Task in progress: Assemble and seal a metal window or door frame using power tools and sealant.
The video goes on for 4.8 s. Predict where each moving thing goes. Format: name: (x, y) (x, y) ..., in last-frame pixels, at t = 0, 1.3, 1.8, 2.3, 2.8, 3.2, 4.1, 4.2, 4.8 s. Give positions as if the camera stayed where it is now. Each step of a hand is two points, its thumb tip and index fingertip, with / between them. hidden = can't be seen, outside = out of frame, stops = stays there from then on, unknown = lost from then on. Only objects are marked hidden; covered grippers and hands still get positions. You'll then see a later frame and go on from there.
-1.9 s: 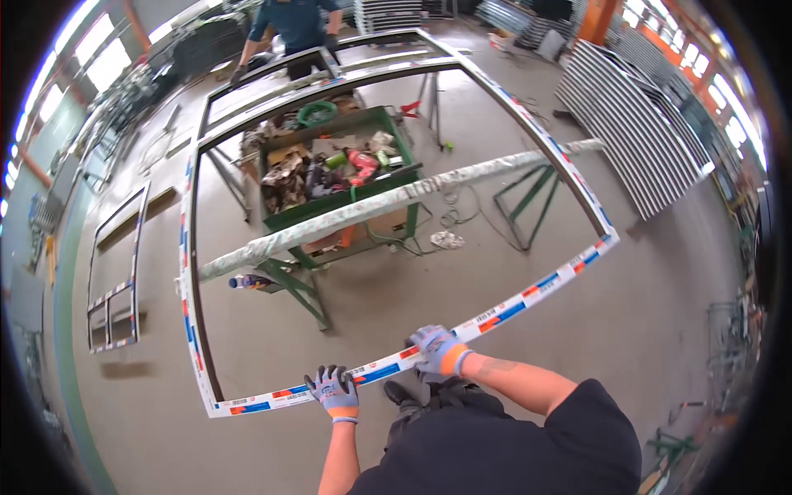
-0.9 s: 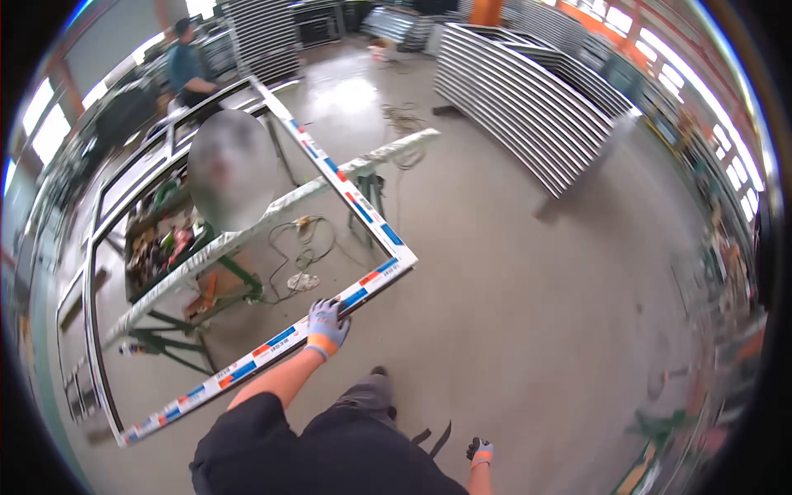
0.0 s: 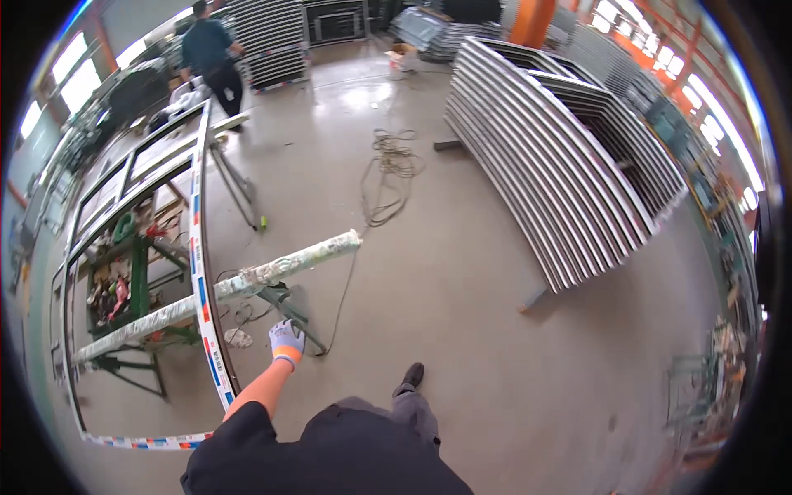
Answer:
red-handled caulking gun with white sealant cartridge: (156, 234) (156, 234) (156, 234) (173, 242) (147, 228) (165, 124) (255, 50) (256, 48) (216, 58)
left hand: (303, 331)/(292, 320) (302, 226)/(300, 236) (175, 224)/(175, 229) (166, 244)/(171, 255) (152, 230)/(157, 236) (194, 116)/(186, 122) (266, 56)/(266, 55) (256, 62)/(257, 63) (211, 58)/(210, 62)
right hand: (474, 460)/(465, 466) (449, 171)/(454, 174) (381, 149)/(383, 154) (338, 121)/(340, 124) (321, 128)/(323, 130) (248, 102)/(246, 104) (276, 45)/(272, 49) (277, 43)/(274, 48) (241, 48)/(237, 55)

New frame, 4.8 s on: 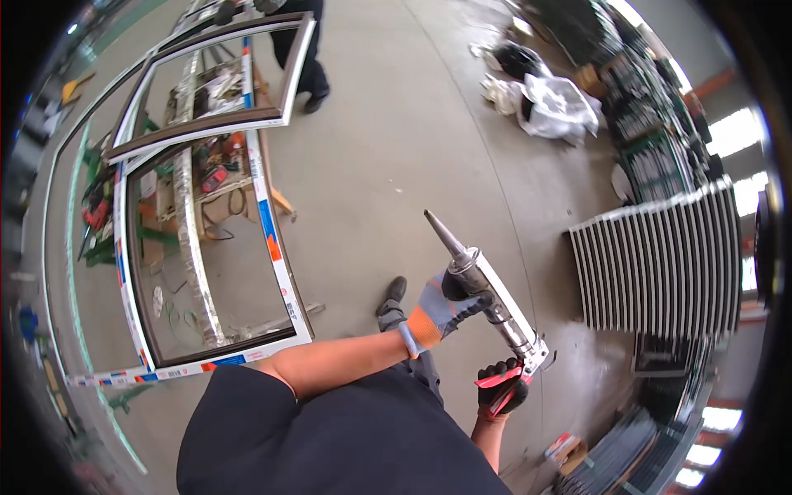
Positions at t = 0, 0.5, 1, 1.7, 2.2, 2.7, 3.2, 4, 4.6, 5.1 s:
red-handled caulking gun with white sealant cartridge: (497, 304) (432, 149) (351, 69) (375, 26) (374, 1) outside outside outside stops
left hand: (488, 294)/(481, 280) (394, 126)/(391, 107) (312, 73)/(334, 71) (336, 37)/(342, 44) (338, 11)/(344, 16) (331, 4)/(336, 9) (329, 5)/(335, 8) (324, 1)/(330, 3) stops
right hand: (523, 383)/(512, 361) (491, 209)/(483, 198) (422, 100)/(414, 97) (432, 35)/(422, 45) (419, 6)/(413, 13) outside outside outside stops

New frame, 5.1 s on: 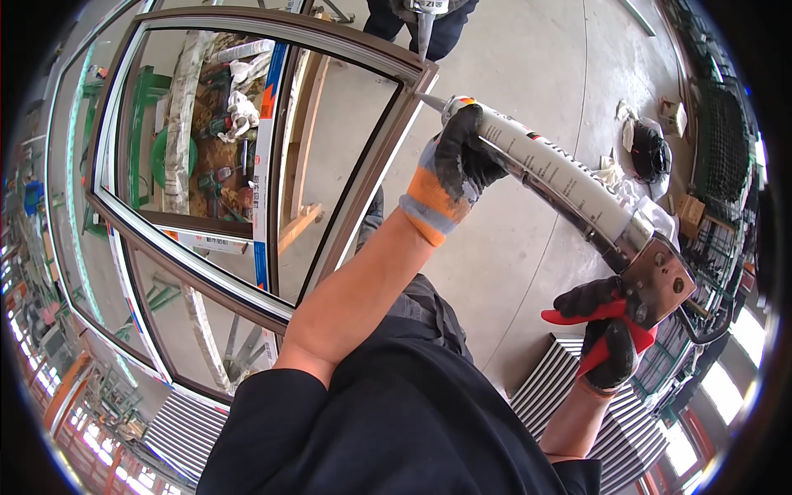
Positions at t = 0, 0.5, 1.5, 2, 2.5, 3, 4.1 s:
red-handled caulking gun with white sealant cartridge: (567, 184) (547, 220) (494, 307) (443, 373) (403, 408) (384, 425) (380, 435)
left hand: (467, 109)/(486, 109) (449, 140)/(464, 135) (400, 238)/(417, 221) (369, 300)/(389, 279) (342, 348)/(361, 330) (325, 368)/(349, 356) (319, 392)/(338, 377)
right hand: (617, 328)/(618, 278) (596, 359)/(605, 309) (537, 420)/(552, 373) (469, 465)/(487, 427) (428, 481)/(449, 451) (405, 490)/(425, 465) (406, 493)/(421, 456)

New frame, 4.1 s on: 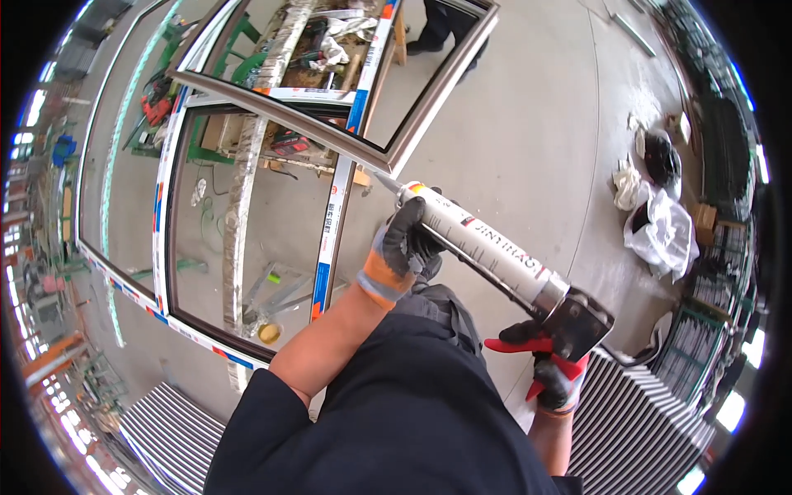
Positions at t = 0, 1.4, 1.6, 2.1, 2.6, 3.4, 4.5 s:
red-handled caulking gun with white sealant cartridge: (495, 256) (476, 273) (460, 278) (463, 277) (463, 275) (461, 278) (444, 272)
left hand: (413, 201)/(435, 195) (404, 205)/(428, 197) (409, 199)/(431, 194) (402, 196)/(425, 191) (410, 197)/(426, 190) (406, 194)/(425, 187) (395, 198)/(426, 189)
right hand: (541, 370)/(543, 312) (511, 385)/(514, 358) (502, 385)/(508, 356) (497, 377)/(501, 352) (494, 378)/(492, 355) (491, 375)/(491, 347) (456, 381)/(463, 346)

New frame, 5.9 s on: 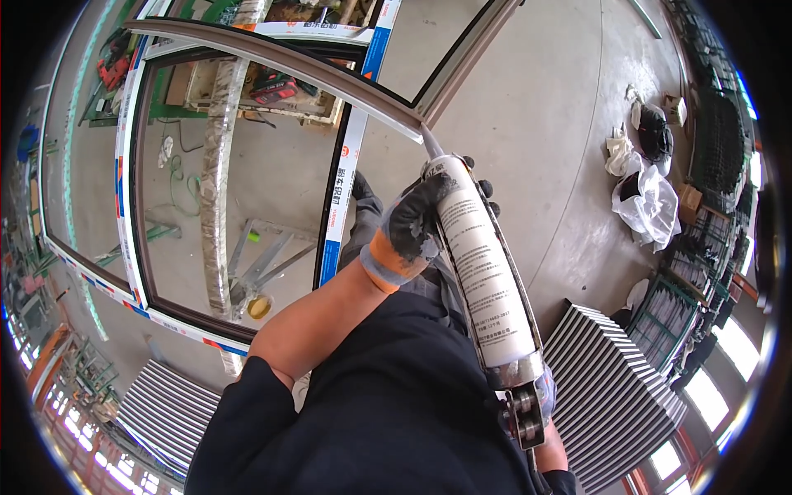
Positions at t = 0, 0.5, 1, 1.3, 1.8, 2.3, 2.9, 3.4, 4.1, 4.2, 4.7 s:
red-handled caulking gun with white sealant cartridge: (485, 272) (483, 270) (470, 261) (458, 250) (433, 228) (392, 195) (341, 150) (296, 107) (245, 50) (244, 40) (177, 28)
left hand: (440, 171)/(477, 162) (429, 167)/(470, 158) (411, 158)/(456, 142) (397, 148)/(442, 132) (360, 125)/(409, 106) (323, 106)/(365, 83) (278, 72)/(314, 50) (234, 54)/(261, 39) (186, 31)/(201, 17) (181, 28)/(194, 15) (162, 21)/(183, 9)
right hand: (487, 394)/(492, 359) (483, 399)/(486, 365) (478, 408)/(480, 364) (468, 406)/(472, 368) (455, 398)/(456, 354) (431, 371)/(429, 317) (394, 353)/(389, 303) (376, 289)/(355, 258) (330, 195)/(320, 170) (346, 186)/(336, 162) (175, 117)/(188, 90)

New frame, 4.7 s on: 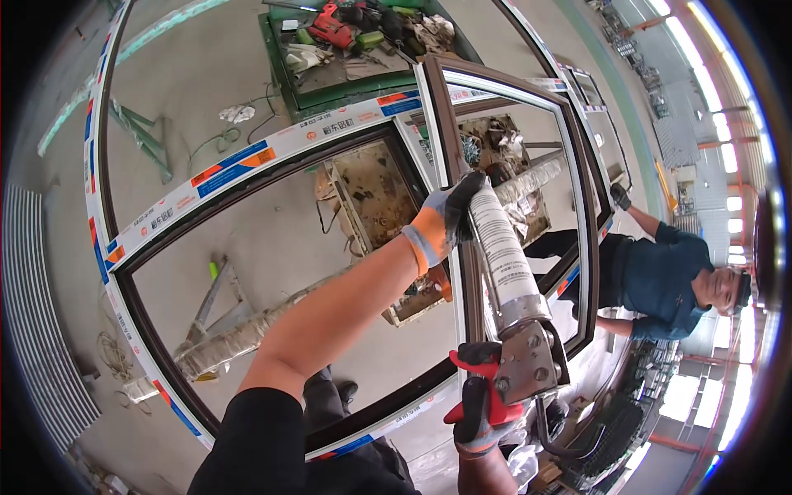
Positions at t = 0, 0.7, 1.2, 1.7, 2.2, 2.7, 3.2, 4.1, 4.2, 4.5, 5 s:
red-handled caulking gun with white sealant cartridge: (507, 270) (497, 175) (485, 110) (504, 139) (390, 454) outside outside outside outside outside outside
left hand: (476, 173)/(486, 189) (350, 255)/(353, 243) (347, 275)/(348, 253) (344, 277)/(341, 261) (316, 428)/(343, 397) outside/(371, 488) outside outside outside outside/(199, 491) outside
right hand: (470, 382)/(476, 354) (484, 276)/(491, 255) (485, 188)/(489, 178) (492, 253)/(494, 232) (424, 488)/(423, 466) outside/(443, 490) outside/(440, 484) outside outside outside outside

